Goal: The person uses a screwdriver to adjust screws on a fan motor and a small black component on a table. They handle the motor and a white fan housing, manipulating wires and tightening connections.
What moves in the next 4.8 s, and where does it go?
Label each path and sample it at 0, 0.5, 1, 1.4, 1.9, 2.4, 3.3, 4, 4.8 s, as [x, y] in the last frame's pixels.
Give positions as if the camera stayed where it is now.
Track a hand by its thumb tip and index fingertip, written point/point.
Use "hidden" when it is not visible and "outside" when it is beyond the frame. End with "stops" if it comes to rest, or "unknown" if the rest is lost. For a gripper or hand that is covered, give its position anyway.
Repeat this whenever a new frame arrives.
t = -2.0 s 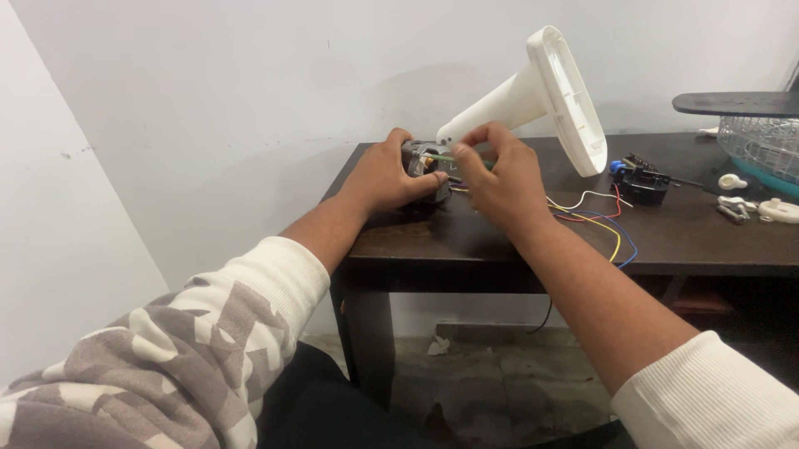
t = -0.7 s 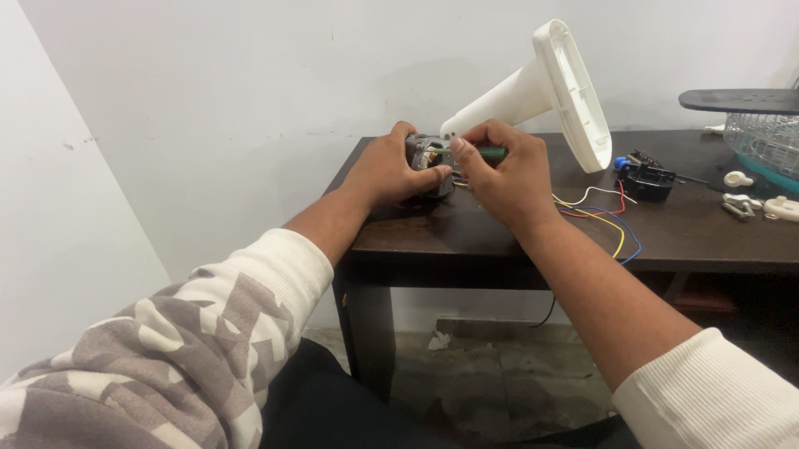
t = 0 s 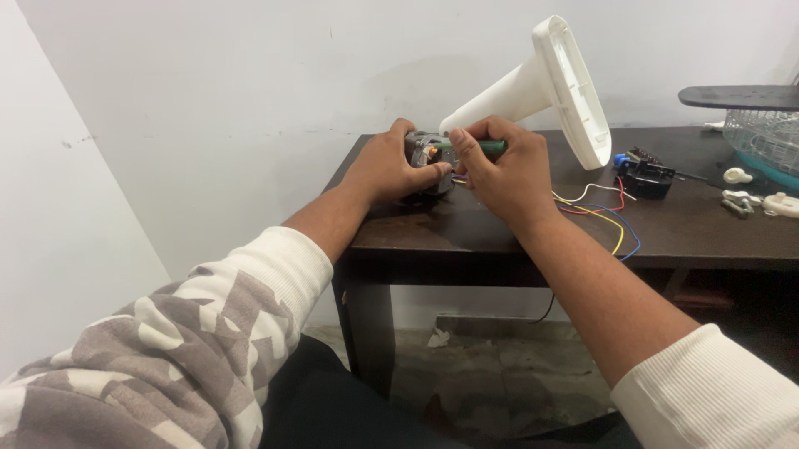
right hand: [452, 131]/[459, 146] [454, 132]/[461, 149] [454, 131]/[459, 148] [454, 132]/[459, 146] [456, 132]/[459, 146] [455, 133]/[459, 148] [451, 152]/[462, 156] [458, 151]/[467, 160] [458, 145]/[463, 150]

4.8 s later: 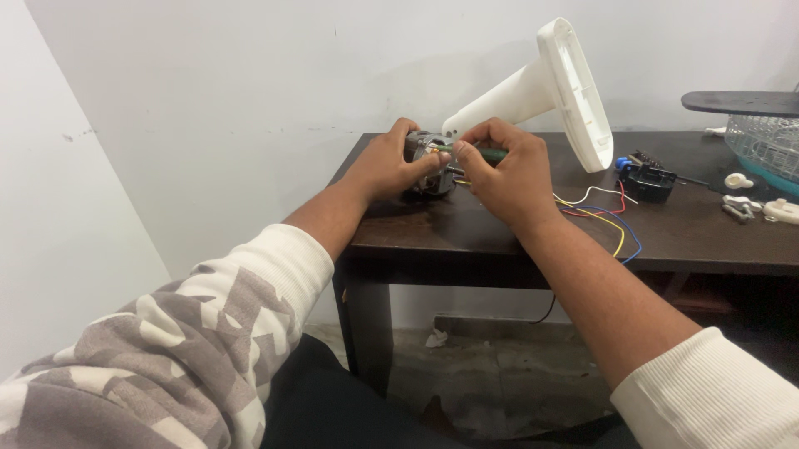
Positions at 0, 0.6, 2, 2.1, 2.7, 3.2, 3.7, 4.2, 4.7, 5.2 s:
left hand: [441, 162]/[416, 135] [413, 141]/[420, 132] [411, 124]/[416, 138] [411, 124]/[416, 143] [412, 126]/[416, 140] [413, 125]/[417, 136] [413, 127]/[418, 141] [409, 128]/[414, 143] stops
right hand: [459, 144]/[464, 150] [471, 127]/[466, 155] [473, 130]/[468, 150] [474, 130]/[466, 152] [467, 137]/[466, 149] [459, 151]/[467, 147] [467, 148]/[472, 145] [454, 151]/[463, 167] [457, 152]/[460, 157] [452, 153]/[457, 147]

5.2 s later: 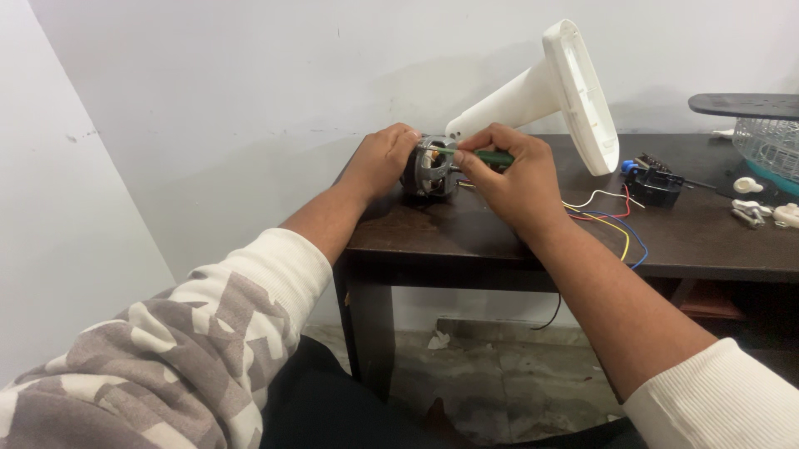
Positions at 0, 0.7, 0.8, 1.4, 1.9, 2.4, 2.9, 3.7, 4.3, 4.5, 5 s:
right hand: [457, 154]/[463, 148] [467, 143]/[476, 152] [468, 147]/[475, 162] [465, 148]/[475, 169] [474, 150]/[471, 151] [473, 143]/[477, 156] [476, 144]/[481, 158] [468, 142]/[472, 148] [476, 143]/[481, 157] stops

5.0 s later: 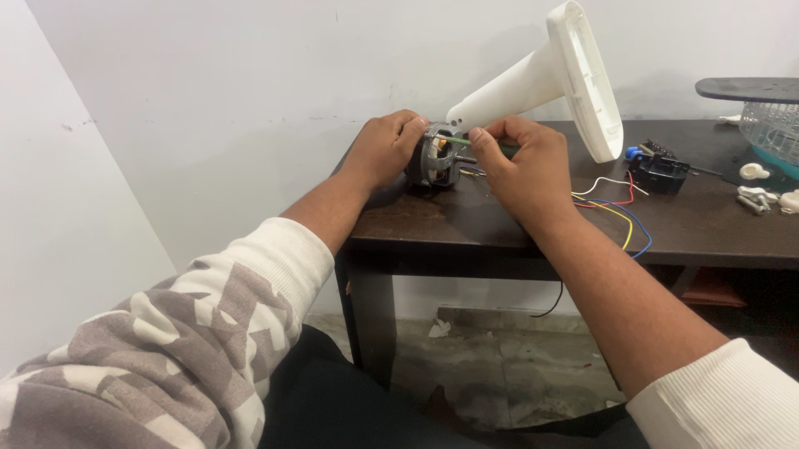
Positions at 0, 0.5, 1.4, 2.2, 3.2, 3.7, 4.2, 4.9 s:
right hand: [475, 132]/[482, 142] [473, 138]/[481, 140] [469, 143]/[476, 141] [465, 150]/[474, 138] [469, 143]/[476, 146] [475, 138]/[476, 155] [467, 142]/[478, 162] [471, 140]/[482, 141]

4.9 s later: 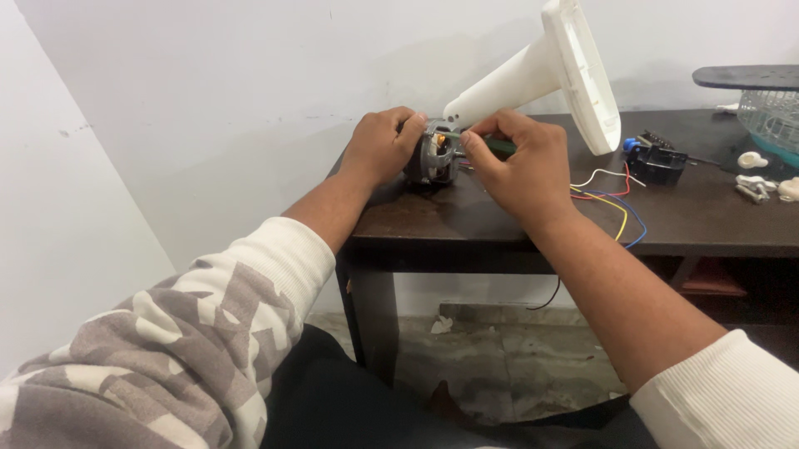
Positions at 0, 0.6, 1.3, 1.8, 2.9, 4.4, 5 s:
right hand: [465, 135]/[476, 135] [465, 137]/[473, 138] [466, 140]/[477, 142] [472, 134]/[482, 155] [468, 132]/[468, 143] stops

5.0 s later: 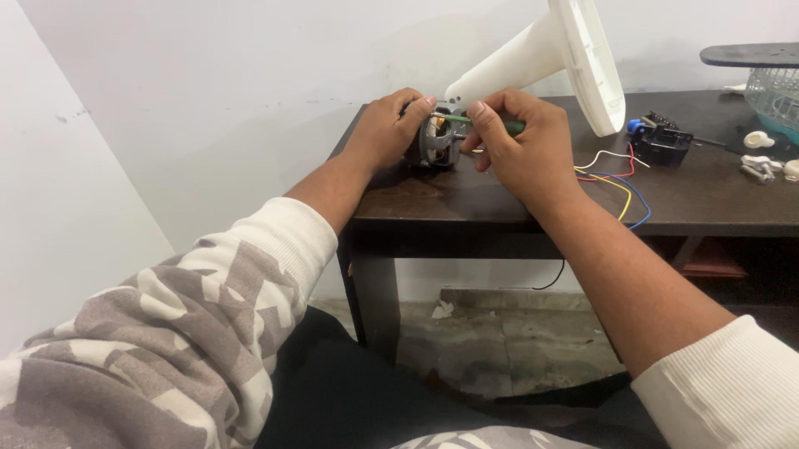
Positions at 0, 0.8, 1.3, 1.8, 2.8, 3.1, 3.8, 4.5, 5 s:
right hand: [474, 105]/[472, 124] [481, 101]/[484, 124] [468, 128]/[470, 124] [472, 126]/[479, 121] [469, 124]/[478, 125] [458, 133]/[466, 128] [478, 109]/[482, 122] [466, 125]/[471, 127] [466, 117]/[482, 140]

